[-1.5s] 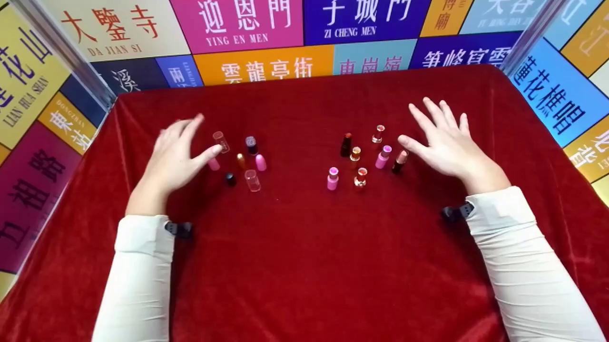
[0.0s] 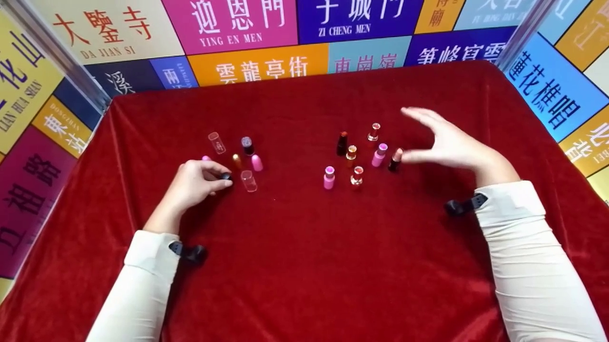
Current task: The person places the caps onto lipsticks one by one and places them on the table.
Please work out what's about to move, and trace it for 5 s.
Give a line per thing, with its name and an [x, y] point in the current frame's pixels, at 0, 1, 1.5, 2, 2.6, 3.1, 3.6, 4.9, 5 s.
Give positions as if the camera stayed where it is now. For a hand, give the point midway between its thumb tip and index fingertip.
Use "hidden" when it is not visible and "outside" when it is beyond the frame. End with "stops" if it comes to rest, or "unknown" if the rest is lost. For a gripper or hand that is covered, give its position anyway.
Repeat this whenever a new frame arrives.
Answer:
black lipstick cap: [226, 177] [226, 177] [226, 175] [205, 152] [266, 107] [262, 104] [264, 105] [275, 111] [278, 111]
black lipstick with rose-gold tube: [395, 161] [394, 162] [394, 162] [393, 162] [394, 162] [393, 162] [396, 159] [331, 138] [328, 137]
left hand: [238, 174] [240, 174] [238, 172] [220, 146] [277, 97] [270, 94] [274, 95] [285, 100] [287, 101]
right hand: [407, 129] [400, 160] [399, 161] [400, 161] [399, 162] [400, 162] [402, 157] [336, 138] [334, 139]

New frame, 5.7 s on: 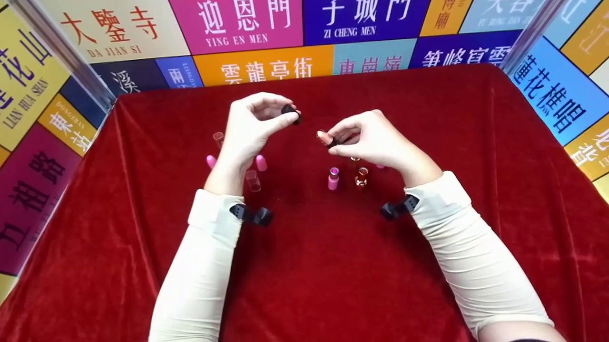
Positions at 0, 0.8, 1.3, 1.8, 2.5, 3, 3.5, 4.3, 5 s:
black lipstick cap: [291, 113] [308, 122] [311, 125] [312, 126] [315, 128] [316, 129] [317, 129] [315, 126] [272, 99]
black lipstick with rose-gold tube: [327, 140] [327, 139] [327, 140] [328, 140] [329, 141] [329, 140] [330, 141] [328, 137] [287, 115]
left hand: [300, 105] [317, 115] [321, 118] [322, 120] [326, 123] [326, 123] [326, 124] [326, 120] [283, 91]
right hand: [334, 142] [332, 141] [332, 142] [331, 141] [332, 141] [332, 140] [332, 141] [330, 137] [400, 136]

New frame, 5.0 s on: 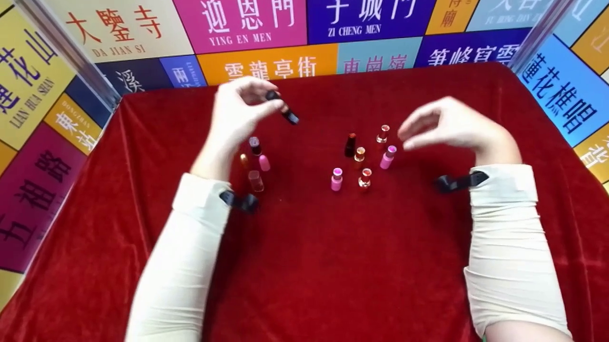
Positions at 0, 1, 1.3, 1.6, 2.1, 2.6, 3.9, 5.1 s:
black lipstick cap: [275, 100] [244, 113] stops
black lipstick with rose-gold tube: [290, 116] [248, 126] stops
pink lipstick cap: [216, 163] [216, 163] [216, 163] [216, 163] [216, 163] [216, 163] [215, 163] [202, 138]
pink lipstick with silver tube: [388, 157] [387, 157] [387, 157] [387, 157] [387, 157] [387, 157] [374, 128] [364, 132]
left hand: [286, 91] [254, 108] [254, 107] [251, 102] [220, 125] [227, 156] [226, 156] [213, 127]
right hand: [404, 137] [388, 159] [389, 159] [389, 158] [389, 158] [389, 158] [380, 129] [369, 134]

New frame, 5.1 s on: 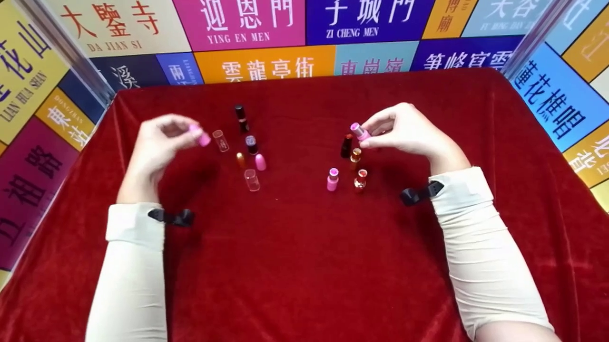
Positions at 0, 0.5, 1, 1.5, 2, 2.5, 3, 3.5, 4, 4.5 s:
pink lipstick cap: [200, 135] [256, 98] [277, 107] [281, 108] [293, 115] [306, 121] [316, 127] stops
pink lipstick with silver tube: [361, 133] [356, 134] [353, 135] [350, 134] [343, 137] [338, 139] [334, 140] stops
left hand: [210, 125] [260, 88] [283, 97] [286, 98] [299, 105] [313, 113] [322, 117] [324, 119] stops
right hand: [366, 135] [363, 136] [359, 137] [357, 136] [349, 139] [344, 142] [339, 143] [338, 141] [333, 140] [331, 139]

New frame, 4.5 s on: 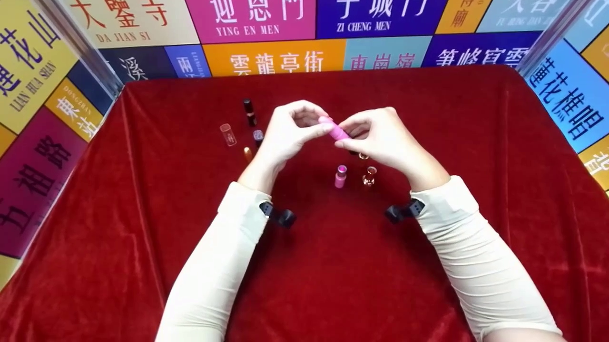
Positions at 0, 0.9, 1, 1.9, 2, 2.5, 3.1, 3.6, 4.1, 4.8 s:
pink lipstick cap: [329, 125] [332, 127] [331, 126] [331, 124] [330, 123] [320, 116] [317, 116] [293, 98] [281, 104] [283, 109]
pink lipstick with silver tube: [341, 135] [342, 135] [341, 136] [342, 134] [342, 133] [336, 128] [332, 129] [302, 113] [284, 117] [284, 122]
left hand: [336, 118] [339, 119] [339, 119] [340, 118] [340, 118] [328, 108] [325, 110] [302, 92] [291, 99] [289, 96]
right hand: [340, 135] [342, 135] [341, 135] [341, 132] [342, 131] [391, 86] [391, 136] stops

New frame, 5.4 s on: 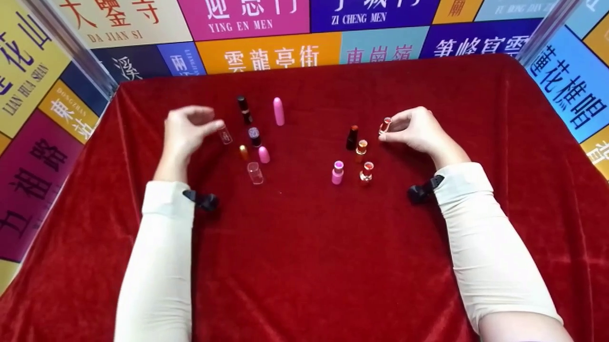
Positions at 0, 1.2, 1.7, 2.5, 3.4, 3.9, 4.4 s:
clear lipstick cap: [225, 134] [222, 135] [222, 135] [214, 114] [258, 100] [276, 106] [293, 115]
shiny gold lipstick: [384, 126] [392, 111] [362, 116] [355, 123] [347, 128] [342, 131] [334, 135]
left hand: [225, 112] [232, 126] [232, 126] [220, 100] [261, 82] [278, 87] [295, 99]
right hand: [388, 131] [395, 114] [369, 121] [361, 127] [357, 133] [353, 136] [345, 139]

